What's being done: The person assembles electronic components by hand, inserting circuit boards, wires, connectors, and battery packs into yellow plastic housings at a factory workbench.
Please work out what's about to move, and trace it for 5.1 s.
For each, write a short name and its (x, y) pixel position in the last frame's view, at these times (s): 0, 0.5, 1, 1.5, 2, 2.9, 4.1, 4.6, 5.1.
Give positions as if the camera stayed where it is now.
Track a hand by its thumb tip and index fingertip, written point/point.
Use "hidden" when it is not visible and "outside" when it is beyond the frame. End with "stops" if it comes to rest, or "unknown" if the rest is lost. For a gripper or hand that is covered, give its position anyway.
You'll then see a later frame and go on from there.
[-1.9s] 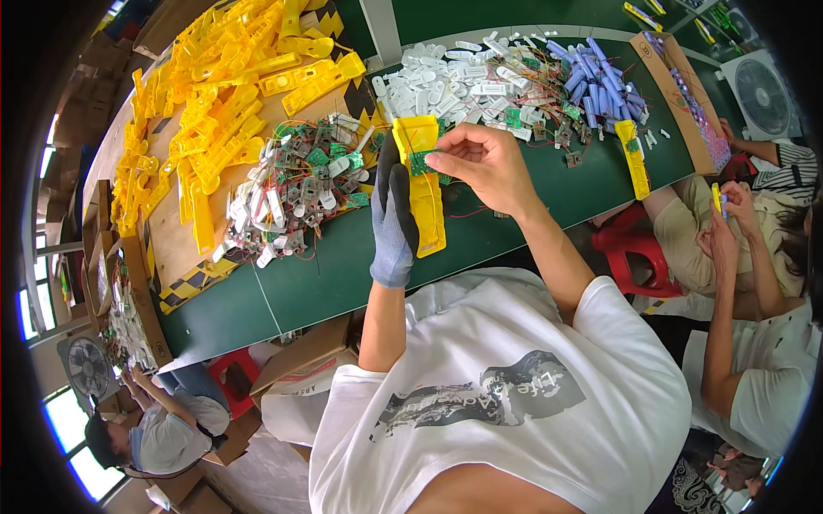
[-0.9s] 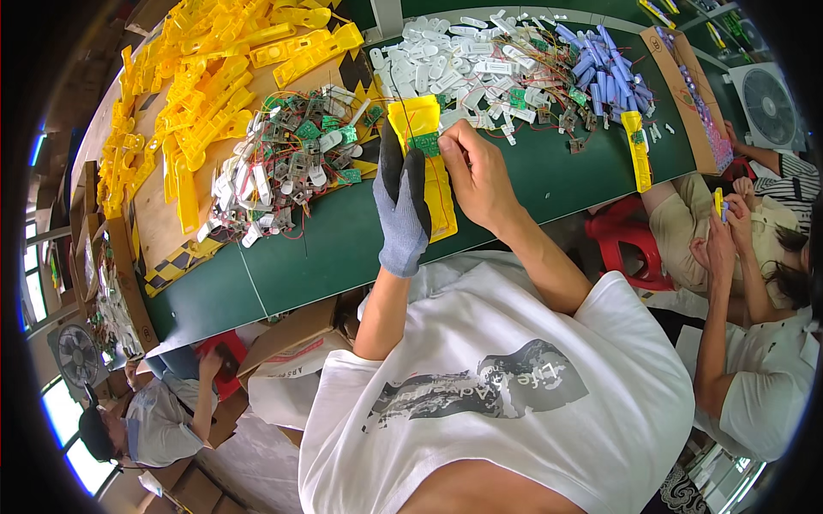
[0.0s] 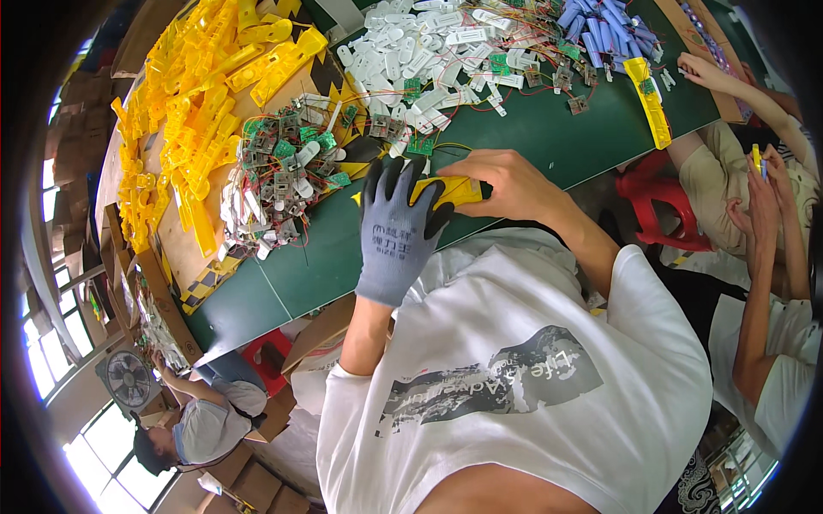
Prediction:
yellow plastic housing: (431, 193) (439, 198) (438, 196) (439, 199) (438, 199) (439, 198) (422, 207) (377, 218) (364, 227)
small white plastic piece: hidden hidden (515, 106) (530, 102) (522, 127) (508, 162) hidden hidden hidden
left hand: (439, 210)/(435, 184) (425, 223)/(420, 208) (433, 215)/(432, 204) (434, 215)/(430, 203) (437, 213)/(433, 203) (438, 214)/(432, 204) (424, 224)/(419, 217) (390, 203)/(352, 193) (387, 194)/(366, 161)
right hand: (463, 204)/(448, 168) (482, 193)/(471, 162) (528, 109)/(532, 103) (539, 112)/(542, 102) (530, 130)/(527, 120) (512, 164)/(509, 151) (461, 223)/(440, 191) (422, 139)/(413, 121) (423, 49)/(428, 39)

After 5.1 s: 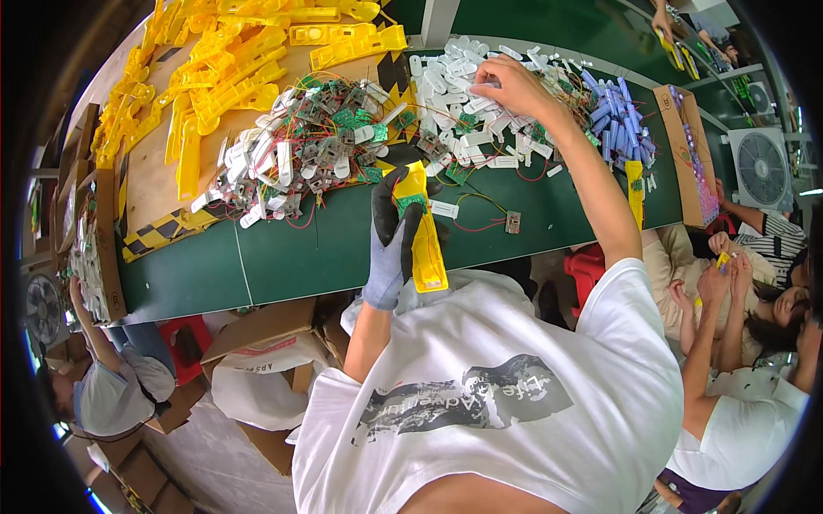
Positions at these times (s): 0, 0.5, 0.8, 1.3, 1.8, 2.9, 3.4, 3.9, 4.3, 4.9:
yellow plastic housing: (420, 227) (455, 218) (476, 224) (479, 221) (481, 203) (669, 191) (677, 190) (694, 198) stops
green circuit board with wires: (410, 204) (444, 196) (468, 201) (470, 199) (474, 183) (669, 186) (675, 184) (691, 189) stops
white plastic switch cover: (478, 89) (467, 219) (459, 202) (448, 202) (453, 193) hidden hidden hidden hidden hidden
circuit board wired to white LED strip: (512, 222) (512, 222) (512, 222) (512, 222) (512, 222) (512, 222) (512, 222) (512, 222) (512, 222) (493, 192)
bunch of wired white LED strips: hidden hidden hidden hidden hidden hidden hidden (550, 97) (557, 92) (610, 42)
left hand: (423, 206)/(407, 169) (428, 201)/(425, 187) (434, 201)/(431, 186) (436, 203)/(431, 189) (440, 203)/(439, 189) (432, 253)/(439, 227) (427, 256)/(435, 231) (486, 236)/(499, 206) (481, 210)/(483, 190) (470, 194)/(479, 181)
right hand: (477, 93)/(484, 86) (463, 228)/(457, 226) (453, 217)/(447, 209) (453, 215)/(446, 183) (459, 208)/(454, 187) (649, 197)/(664, 195) (666, 194)/(671, 192) (548, 148)/(556, 124) (564, 97)/(567, 84) (628, 33)/(621, 39)

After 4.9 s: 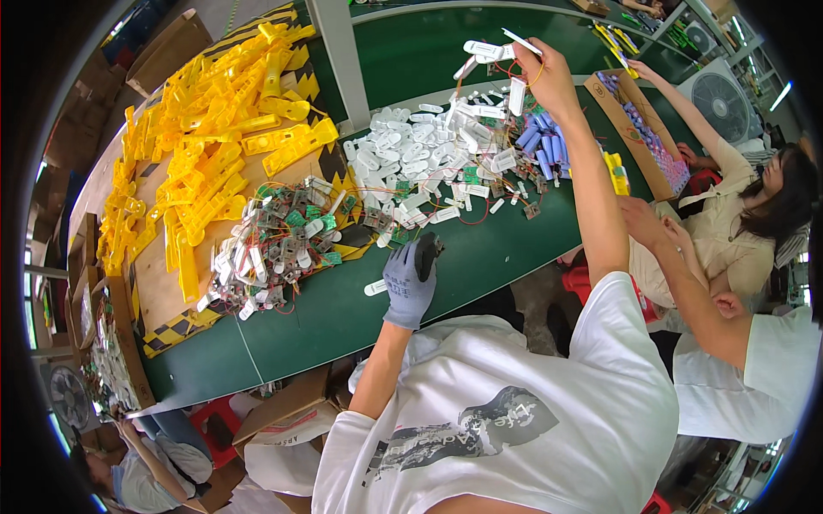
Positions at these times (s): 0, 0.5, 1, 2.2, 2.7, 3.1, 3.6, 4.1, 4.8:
circuit board wired to white LED strip: (436, 245) (370, 236) hidden hidden hidden hidden hidden hidden hidden
bunch of wired white LED strips: (498, 64) (295, 108) (259, 240) stops
yellow plastic housing: (301, 146) (301, 146) (301, 146) (220, 117) (383, 299) (364, 280) (365, 283) (315, 255) (384, 246)
green circuit board with wires: hidden hidden hidden (494, 176) (476, 238) (466, 265) (439, 267) (454, 290) (387, 231)
left hand: (426, 252)/(428, 237) (384, 254)/(373, 229) (249, 245)/(235, 223) (228, 130)/(234, 126) (377, 306)/(384, 290) (389, 290)/(358, 275) (370, 281)/(374, 263) (309, 252)/(293, 239) (388, 250)/(377, 232)
right hand: (514, 46)/(513, 55) (319, 52)/(306, 50) (371, 183)/(354, 139) (476, 176)/(478, 176) (460, 250)/(470, 228) (446, 264)/(449, 260) (420, 276)/(416, 259) (442, 299)/(437, 287) (389, 223)/(399, 232)

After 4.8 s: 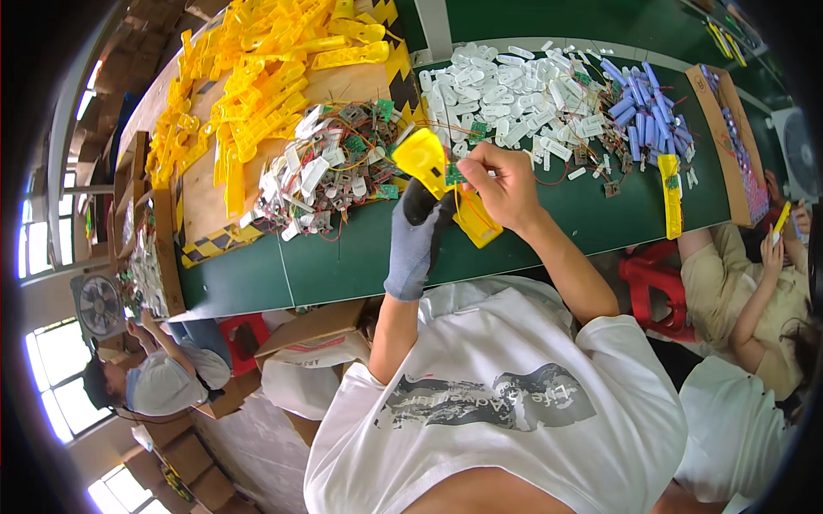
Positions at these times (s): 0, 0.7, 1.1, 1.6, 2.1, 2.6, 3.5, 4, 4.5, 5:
yellow plastic housing: (449, 188) (468, 200) (469, 201) (467, 210) (467, 218) (463, 207) (441, 239) (454, 231) (466, 230) (470, 230)
green circuit board with wires: (455, 173) (455, 183) (458, 183) (460, 190) (459, 195) (452, 198) (433, 219) (437, 211) (450, 212) (451, 212)
white plastic switch cover: hidden hidden hidden hidden hidden hidden hidden (510, 135) (476, 209) (476, 224)
left hand: (452, 193)/(443, 171) (439, 192)/(452, 174) (448, 193)/(450, 180) (450, 201)/(451, 188) (445, 205)/(454, 199) (450, 214)/(447, 196) (446, 231)/(421, 202) (443, 210)/(429, 187) (450, 216)/(441, 203) (456, 212)/(448, 202)
right hand: (459, 165)/(468, 177) (459, 166)/(475, 177) (462, 171)/(481, 183) (469, 184)/(480, 197) (470, 195)/(480, 205) (484, 225)/(493, 187) (513, 156)/(508, 147) (517, 140)/(510, 127) (478, 222)/(468, 204) (483, 210)/(481, 211)

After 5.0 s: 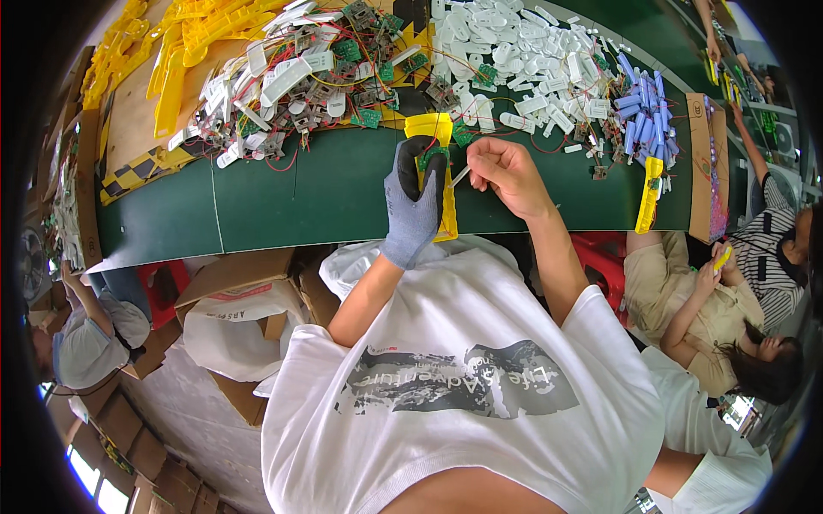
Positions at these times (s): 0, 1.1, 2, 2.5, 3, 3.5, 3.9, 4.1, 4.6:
white plastic switch cover: (460, 176) (450, 164) (457, 160) (456, 156) (456, 158) (454, 155) (459, 156) (457, 155) (452, 157)
right hand: (473, 162)/(468, 162) (458, 168)/(456, 156) (463, 164)/(465, 155) (457, 175)/(451, 151) (457, 170)/(454, 149) (457, 167)/(453, 151) (461, 169)/(455, 156) (458, 168)/(454, 152) (453, 177)/(448, 145)

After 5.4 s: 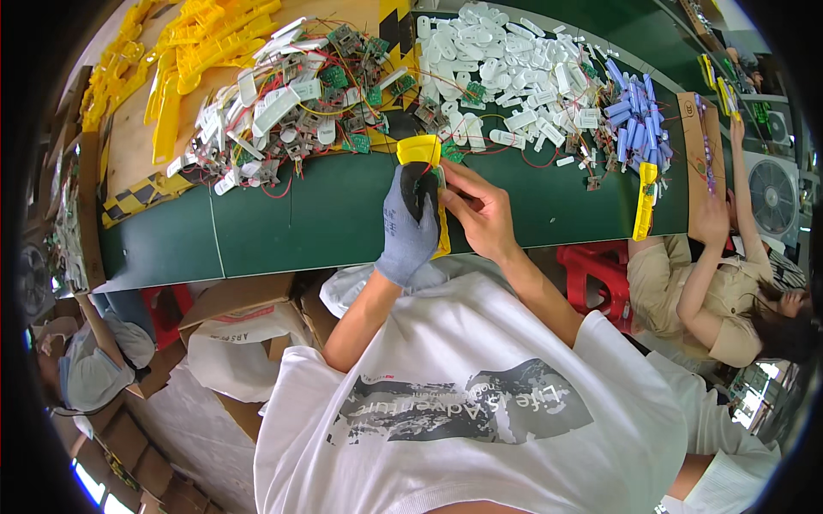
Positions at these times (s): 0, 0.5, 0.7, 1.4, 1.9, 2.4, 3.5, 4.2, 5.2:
yellow plastic housing: (436, 197) (441, 199) (478, 179) (660, 191) (661, 205) stops
green circuit board with wires: (431, 176) (430, 175) (481, 174) (663, 189) stops
yellow plastic housing: hidden outside outside outside outside (257, 156) (336, 155) (294, 100) (417, 160)
green circuit board with wires: hidden hidden hidden hidden hidden outside (466, 173) (472, 214) (428, 135)
left hand: (426, 189)/(427, 167) (432, 186)/(431, 163) (474, 202)/(467, 163) outside outside (256, 158)/(242, 136) (385, 177)/(337, 127) (355, 116)/(297, 91) (410, 169)/(404, 124)
right hand: (442, 194)/(439, 162) (454, 206)/(451, 168) (478, 215)/(494, 158) (653, 193)/(664, 191) (349, 18)/(350, 1) outside (426, 182)/(429, 121) (470, 209)/(471, 200) (440, 119)/(446, 137)

